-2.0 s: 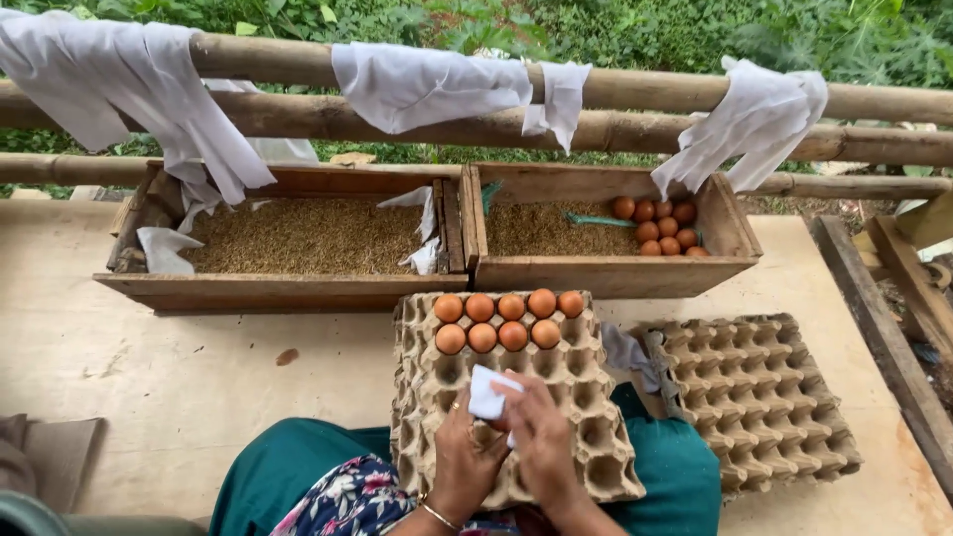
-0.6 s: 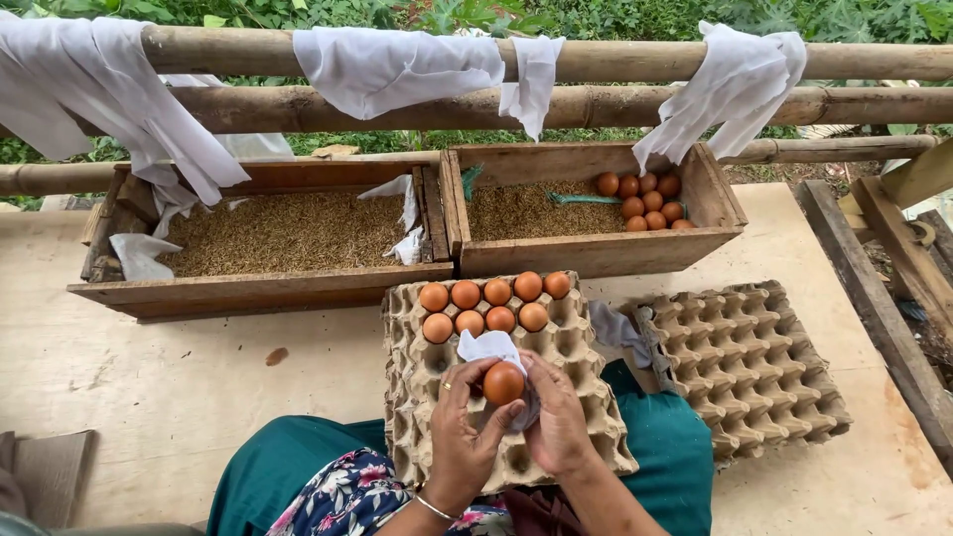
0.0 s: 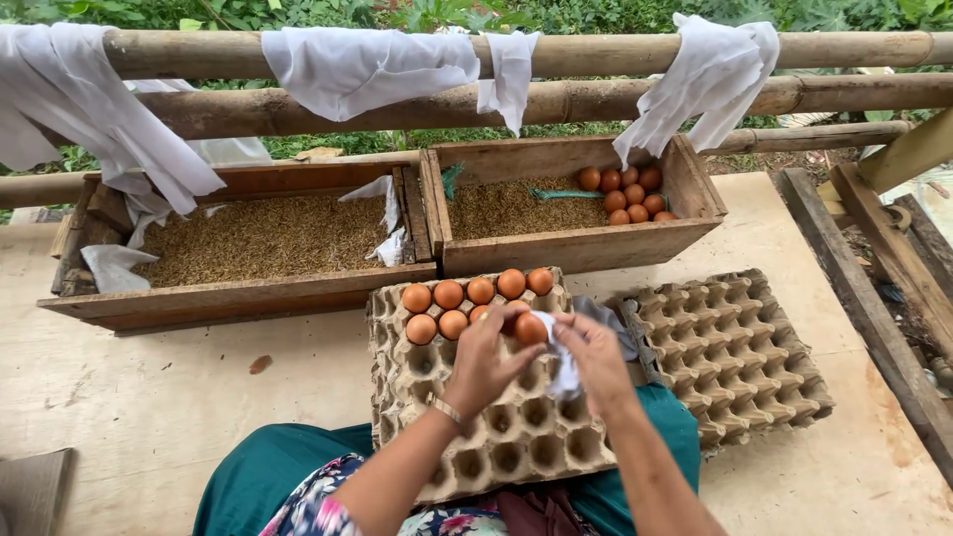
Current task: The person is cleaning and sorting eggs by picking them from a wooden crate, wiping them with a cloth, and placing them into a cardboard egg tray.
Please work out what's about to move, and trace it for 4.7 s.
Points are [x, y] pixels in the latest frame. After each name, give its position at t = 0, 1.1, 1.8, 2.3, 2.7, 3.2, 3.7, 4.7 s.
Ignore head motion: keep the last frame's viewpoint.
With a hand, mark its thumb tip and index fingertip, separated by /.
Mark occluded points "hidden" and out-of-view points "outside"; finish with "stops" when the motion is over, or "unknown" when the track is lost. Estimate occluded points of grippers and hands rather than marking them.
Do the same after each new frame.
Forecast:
white wiping cloth: [561, 357] [587, 288] [600, 197] [612, 188] [535, 237] [484, 335] [477, 367] [482, 412]
brown egg: [529, 328] hidden hidden [543, 302] stops
brown egg: [590, 179] [590, 179] [588, 181] [586, 183] [549, 265] [506, 304] [454, 352] [453, 385]
left hand: [548, 351]/[527, 310] [547, 321]/[532, 283] [582, 187]/[592, 178] [591, 195]/[579, 184] [555, 280]/[546, 254] [502, 369]/[487, 322] [478, 377]/[443, 336] [474, 402]/[443, 369]
right hand: [550, 327]/[545, 316] [595, 288]/[590, 270] [599, 199]/[606, 197] [612, 182]/[619, 181] [566, 241]/[540, 233] [501, 362]/[486, 336] [487, 333]/[467, 326] [475, 370]/[458, 351]

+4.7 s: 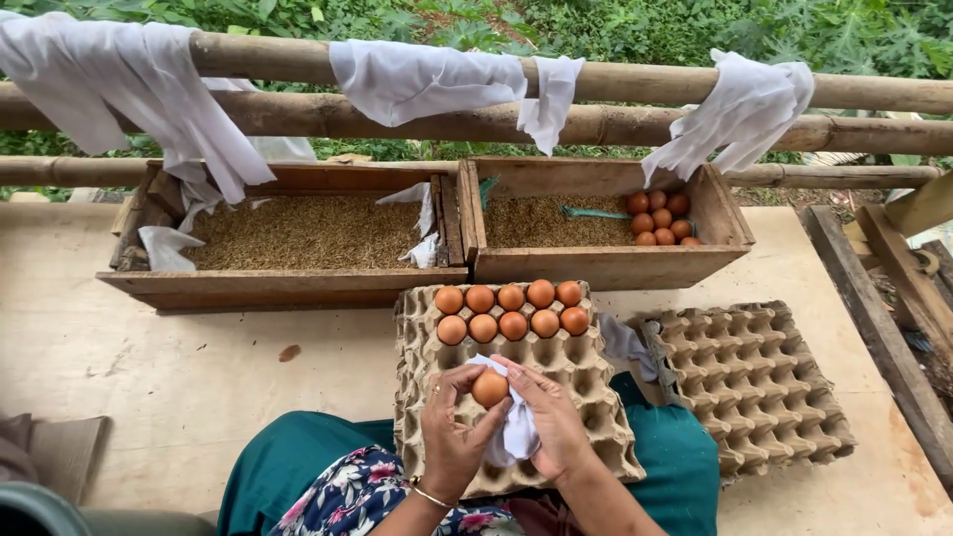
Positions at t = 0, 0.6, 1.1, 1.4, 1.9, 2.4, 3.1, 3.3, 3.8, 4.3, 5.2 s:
white wiping cloth: [515, 417] [495, 363] [493, 370] [499, 371] [523, 388] [570, 350] [641, 263] [676, 197] [678, 198] [677, 201] [521, 338]
brown egg: [490, 389] [446, 342] [451, 362] stops
brown egg: [645, 240] [645, 240] [645, 240] [645, 240] [645, 240] [645, 240] [645, 240] [645, 240] [635, 228] [625, 216] hidden
left hand: [510, 405]/[482, 372] [468, 354]/[446, 325] [463, 375]/[446, 346] [463, 376]/[446, 344] [494, 381]/[496, 385] [541, 347]/[549, 331] [626, 261]/[626, 242] [634, 226]/[642, 217] [635, 236]/[640, 241] [630, 214]/[621, 215] [525, 361]/[511, 317]
right hand: [511, 375]/[494, 357] [479, 352]/[481, 335] [490, 367]/[484, 347] [503, 342]/[500, 337] [537, 375]/[528, 353] [606, 413]/[577, 387] [646, 257]/[644, 249] [679, 203]/[685, 188] [678, 205]/[687, 192] [678, 208]/[686, 196] [531, 350]/[524, 323]

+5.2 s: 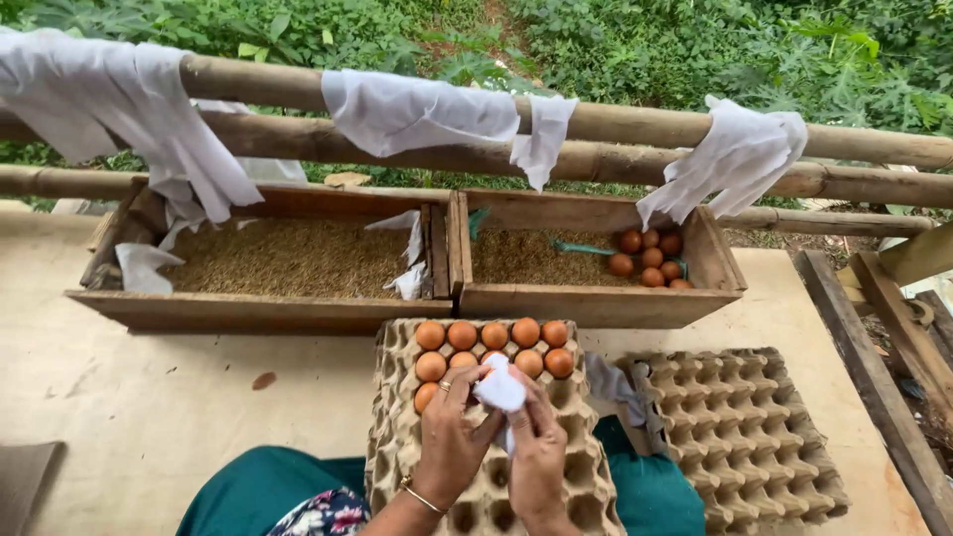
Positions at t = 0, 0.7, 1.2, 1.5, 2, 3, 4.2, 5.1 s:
white wiping cloth: [499, 389] [466, 423] [471, 436] [485, 471] [511, 401] [575, 368] [663, 234] [495, 382]
brown egg: hidden hidden hidden [462, 465] [465, 398] hidden hidden [457, 408]
brown egg: [621, 265] [621, 265] [621, 265] [621, 265] [621, 265] [621, 265] [617, 250] [480, 375]
left hand: [501, 414]/[488, 368] [487, 457]/[461, 426] [484, 464]/[459, 433] [473, 491]/[461, 449] [477, 419]/[460, 383] [500, 393]/[482, 368] [623, 249]/[621, 248] [500, 402]/[472, 353]
right hand: [507, 404]/[503, 373] [455, 434]/[452, 424] [472, 438]/[457, 425] [488, 459]/[477, 439] [502, 397]/[499, 384] [577, 371]/[577, 346] [664, 240]/[677, 231] [510, 382]/[499, 355]

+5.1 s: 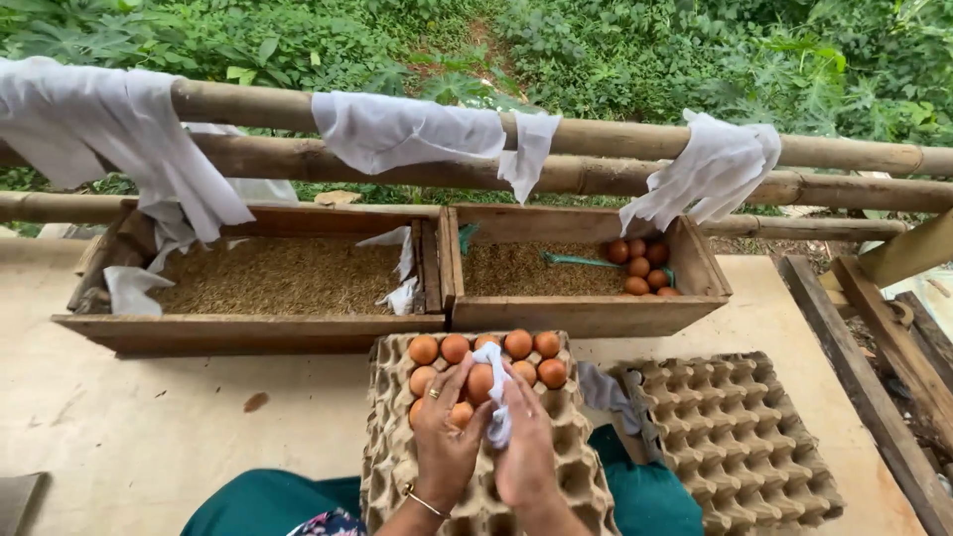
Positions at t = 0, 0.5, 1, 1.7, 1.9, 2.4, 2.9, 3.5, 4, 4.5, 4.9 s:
white wiping cloth: [494, 387] [480, 460] [486, 470] [541, 464] [480, 456] [501, 438] [530, 399] [521, 406] [648, 305] [664, 253] [664, 249]
brown egg: [479, 381] [449, 447] [465, 467] [468, 450] [476, 451] [495, 451] [488, 392] [489, 406] stops
left hand: [500, 407]/[471, 359] [470, 465]/[445, 427] [494, 491]/[472, 445] [456, 447]/[466, 436] [465, 447]/[492, 444] [511, 484]/[483, 445] [503, 421]/[493, 376] [494, 423]/[483, 401] [571, 326]/[560, 304] [623, 300]/[629, 285] [635, 307]/[630, 282]
right hand: [509, 387]/[497, 361] [478, 469]/[473, 436] [500, 470]/[480, 442] [553, 464]/[554, 436] [472, 502]/[461, 469] [528, 433]/[502, 426] [525, 401]/[519, 381] [517, 410]/[509, 390] [645, 303]/[648, 289] [668, 253]/[672, 241] [668, 248]/[670, 237]

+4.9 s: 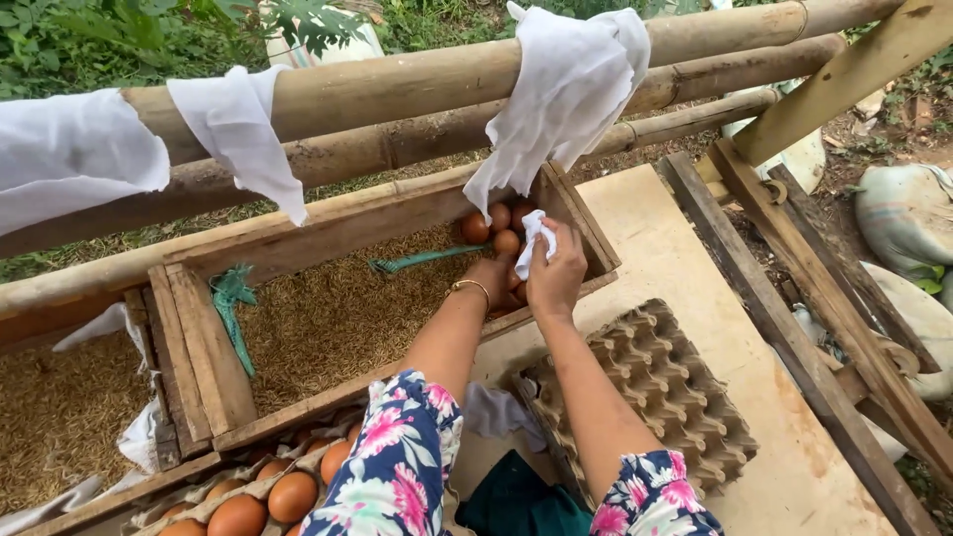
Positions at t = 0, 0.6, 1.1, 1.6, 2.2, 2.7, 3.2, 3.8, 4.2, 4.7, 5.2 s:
white wiping cloth: [533, 241] [529, 248] [450, 342] outside outside outside outside outside outside outside outside
brown egg: hidden hidden [430, 353] outside outside outside outside outside outside outside outside
left hand: [519, 304]/[508, 267] [505, 296]/[495, 287] [464, 380]/[428, 341] outside outside outside outside outside outside outside outside
right hand: [538, 239]/[538, 224] [533, 245]/[533, 229] [453, 356]/[454, 340] outside outside outside outside outside outside outside outside

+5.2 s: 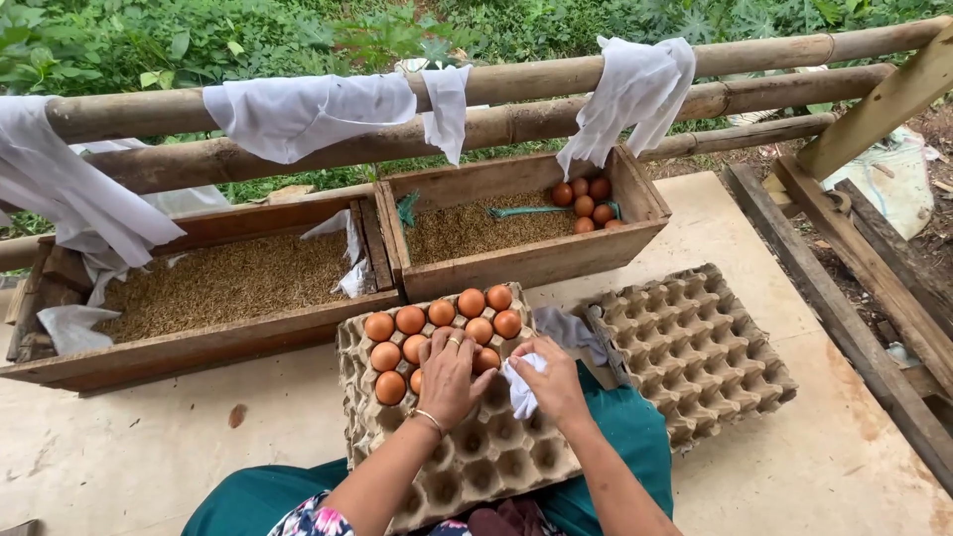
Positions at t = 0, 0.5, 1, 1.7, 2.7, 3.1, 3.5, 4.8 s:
white wiping cloth: [523, 383] [583, 248] [590, 190] [591, 193] [443, 334] [413, 374] [443, 390] [495, 377]
brown egg: [561, 194] [561, 194] [560, 184] [558, 197] [444, 365] [433, 377] [421, 392] [475, 367]
left hand: [495, 372]/[477, 351] [538, 280]/[521, 255] [565, 206]/[574, 190] [566, 204]/[553, 194] [465, 380]/[435, 346] [444, 400]/[417, 377] [449, 411]/[426, 372] [496, 385]/[466, 354]
right hand: [513, 364]/[511, 360] [575, 248]/[580, 240] [593, 197]/[602, 190] [593, 197]/[593, 186] [461, 342]/[441, 331] [418, 392]/[400, 370] [452, 416]/[442, 378] [503, 354]/[484, 332]

